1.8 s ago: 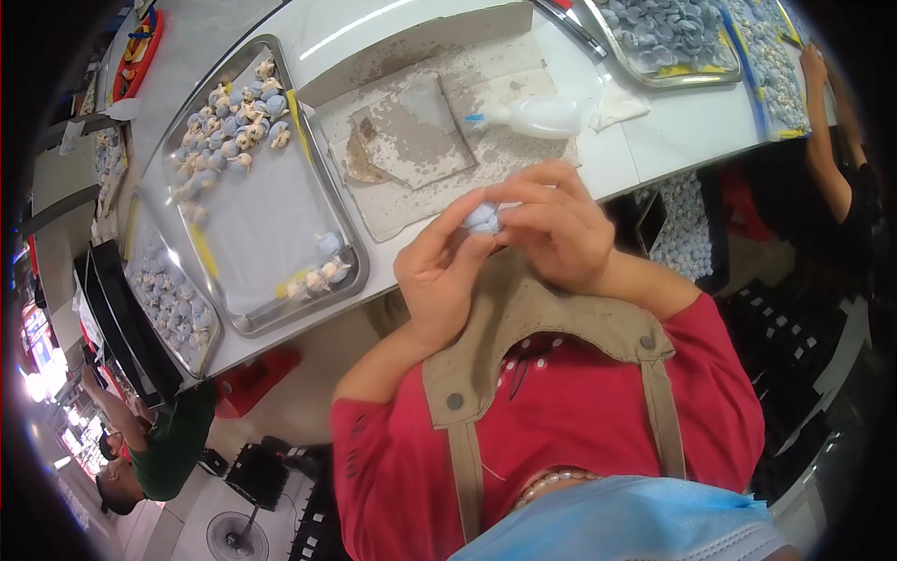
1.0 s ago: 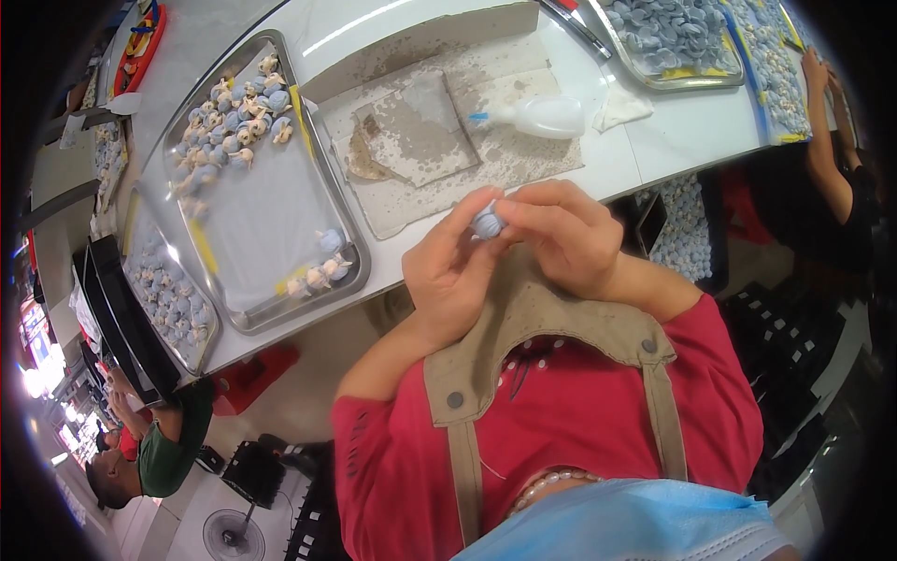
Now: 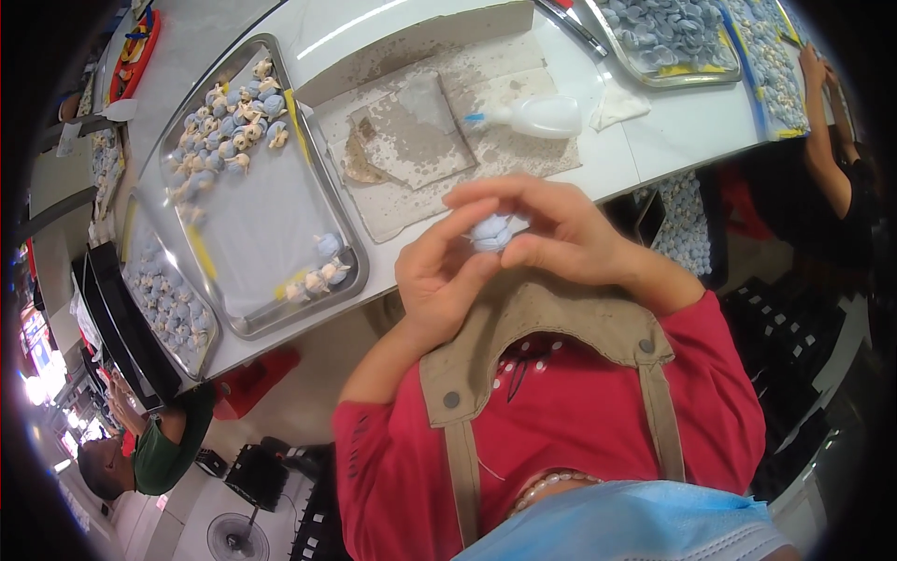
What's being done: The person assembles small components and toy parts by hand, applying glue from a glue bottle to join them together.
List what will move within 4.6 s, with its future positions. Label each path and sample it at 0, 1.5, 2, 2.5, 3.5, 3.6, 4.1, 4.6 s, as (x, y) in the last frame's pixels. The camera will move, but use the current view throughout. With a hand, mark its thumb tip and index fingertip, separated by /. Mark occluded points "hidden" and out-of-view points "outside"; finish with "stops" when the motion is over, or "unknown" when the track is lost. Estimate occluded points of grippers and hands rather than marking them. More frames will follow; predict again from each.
blue and cream doll head: (492, 234) (500, 255) (497, 272) (495, 272) (491, 262) (490, 254) (498, 249) (423, 246)
left hand: (490, 249)/(484, 205) (499, 279)/(455, 184) (521, 312)/(492, 215) (514, 296)/(497, 229) (508, 281)/(492, 218) (507, 277)/(493, 210) (478, 251)/(492, 193) (418, 260)/(396, 206)
right hand: (503, 250)/(472, 181) (503, 284)/(480, 234) (501, 294)/(483, 255) (501, 283)/(485, 259) (502, 271)/(483, 247) (496, 266)/(486, 238) (493, 272)/(496, 228) (482, 282)/(470, 207)

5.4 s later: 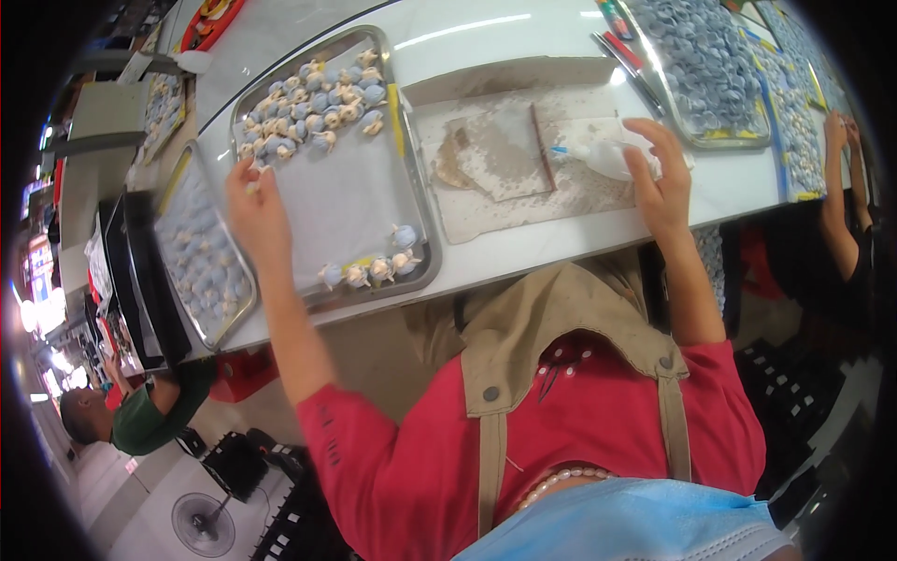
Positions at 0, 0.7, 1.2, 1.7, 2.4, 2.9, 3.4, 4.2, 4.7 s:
white glue bottle with blue nozzle: (611, 157) (637, 196) (641, 236) (630, 239) (643, 229) (637, 230) (639, 230) (644, 197) (589, 143)
blue and cream doll head: hidden (555, 222) (545, 234) (541, 238) (548, 231) (547, 232) (543, 230) (542, 231) (546, 238)
left hand: (271, 172)/(254, 162) (563, 233)/(557, 208) (556, 248)/(542, 213) (554, 252)/(541, 217) (554, 243)/(542, 213) (553, 243)/(541, 214) (551, 246)/(537, 213) (550, 243)/(537, 211) (541, 253)/(542, 221)
right hand: (632, 146)/(633, 129) (634, 208)/(644, 185) (623, 243)/(649, 217) (612, 247)/(639, 221) (628, 234)/(652, 213) (621, 233)/(645, 215) (623, 235)/(646, 215) (633, 196)/(649, 180) (661, 133)/(663, 122)

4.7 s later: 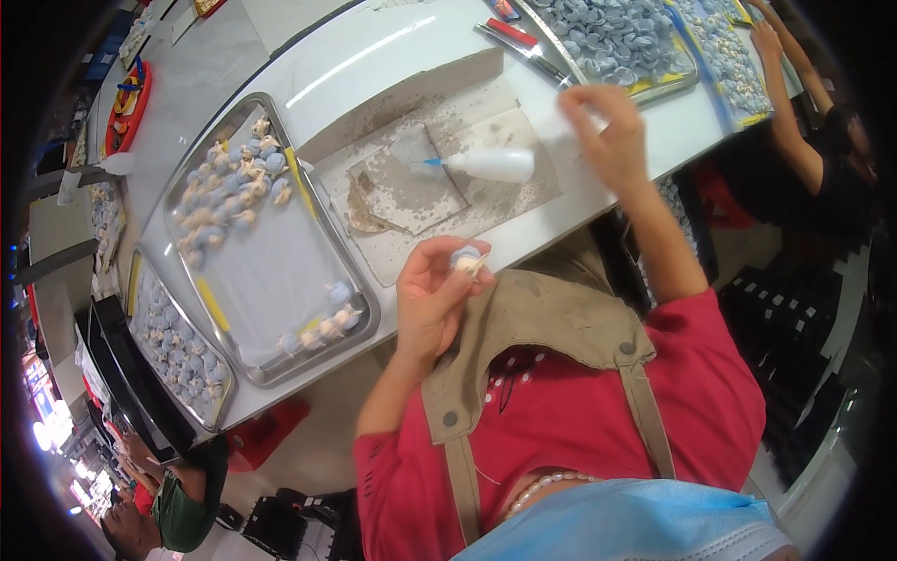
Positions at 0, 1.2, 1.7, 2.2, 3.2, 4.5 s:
white glue bottle with blue nozzle: (492, 165) (492, 165) (492, 165) (492, 165) (492, 165) (524, 172)
blue and cream doll head: (467, 261) (496, 232) (481, 239) (487, 248) (484, 286) (272, 353)
small blue plastic hair piece: hidden (508, 235) (485, 244) (488, 252) hidden hidden
left hand: (465, 279)/(459, 245) (485, 245)/(480, 211) (487, 257)/(473, 215) (491, 261)/(482, 231) (485, 297)/(480, 270) (476, 258)/(457, 222)
right hand: (566, 108)/(567, 96) (512, 238)/(505, 212) (505, 249)/(507, 234) (513, 246)/(513, 238) (493, 297)/(457, 263) (531, 183)/(536, 155)

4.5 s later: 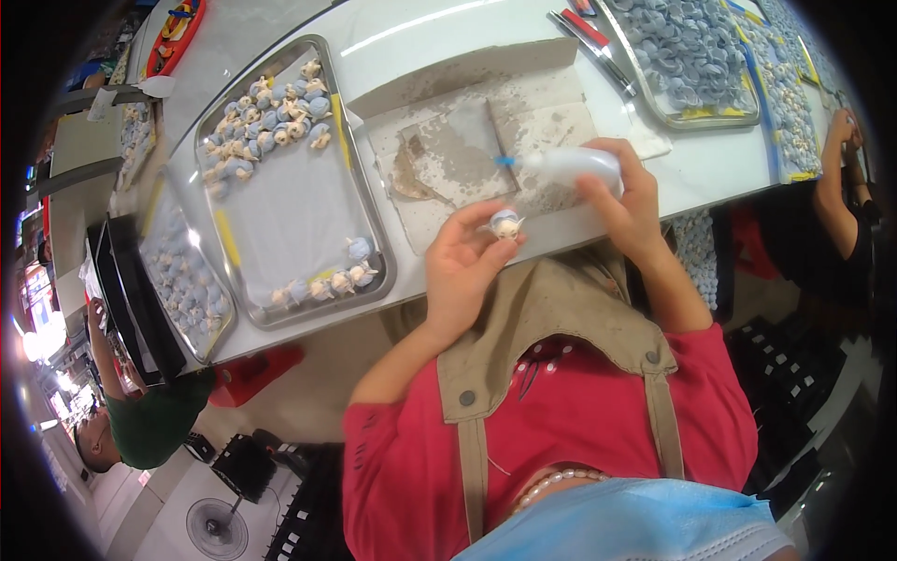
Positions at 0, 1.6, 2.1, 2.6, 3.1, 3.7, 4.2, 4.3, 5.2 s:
white glue bottle with blue nozzle: (572, 168) (592, 230) (566, 142) (562, 127) stops
blue and cream doll head: (505, 223) hidden (488, 230) (509, 227) (520, 217) (512, 230) (516, 240) (517, 240) (460, 264)
small blue plastic hair piece: hidden hidden hidden hidden (620, 133) (514, 237) (517, 243) (517, 243) hidden
right hand: (577, 181)/(587, 154) (573, 236)/(604, 212) (577, 134)/(590, 124) (651, 57)/(641, 37) (621, 141)/(625, 118) (537, 247)/(536, 224) (542, 244)/(538, 235) (542, 244)/(538, 233) (493, 275)/(466, 230)

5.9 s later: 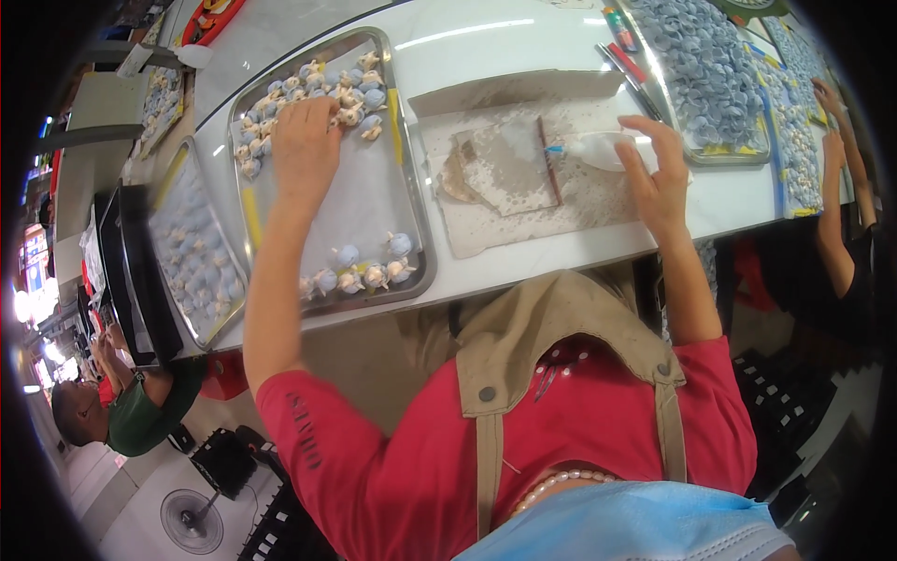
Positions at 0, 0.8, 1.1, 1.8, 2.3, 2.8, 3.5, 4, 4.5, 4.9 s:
white glue bottle with blue nozzle: (608, 151) (646, 228) (637, 255) (637, 251) (636, 246) (610, 168) (606, 152) stops
blue and cream doll head: hidden (546, 230) (542, 239) (538, 239) (539, 238) (535, 240) (568, 235) (561, 227) (552, 236) (558, 238)
small blue plastic hair piece: hidden hidden hidden hidden hidden hidden hidden (601, 232) (550, 242) (554, 242)
left hand: (336, 130)/(330, 105) (551, 245)/(544, 212) (546, 254)/(537, 220) (543, 252)/(536, 220) (538, 246)/(533, 219) (516, 245)/(526, 216) (561, 248)/(560, 214) (564, 257)/(554, 207) (554, 255)/(544, 210) (556, 257)/(550, 218)
right hand: (621, 143)/(627, 126) (638, 230)/(654, 206) (616, 261)/(647, 233) (615, 255)/(643, 232) (616, 251)/(643, 230) (614, 164)/(621, 160) (682, 93)/(682, 87) (618, 233)/(605, 228) (572, 253)/(579, 234) (579, 251)/(579, 236)

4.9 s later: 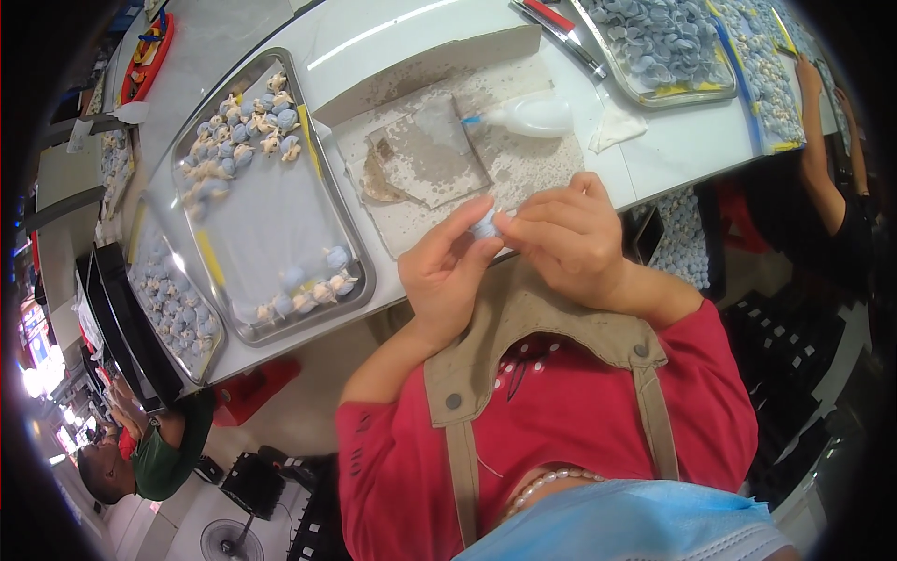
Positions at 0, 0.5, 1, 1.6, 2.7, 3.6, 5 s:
white glue bottle with blue nozzle: (530, 116) (530, 116) (530, 116) (530, 116) (559, 146) (561, 230) (543, 138)
blue and cream doll head: (485, 226) (493, 229) (515, 250) (304, 215) (311, 228) stops
blue and cream doll head: hidden hidden hidden hidden (475, 210) (470, 231) (437, 233)
left hand: (494, 243)/(481, 203) (494, 244)/(486, 208) (508, 270)/(507, 237) (331, 223)/(309, 205) (479, 228)/(462, 190) (488, 245)/(467, 208) (452, 252)/(420, 215)
right hand: (516, 234)/(508, 220) (514, 232)/(502, 188) (522, 269)/(492, 223) (506, 228)/(487, 177) (559, 162)/(569, 134) (545, 240)/(573, 208) (548, 128)/(559, 118)

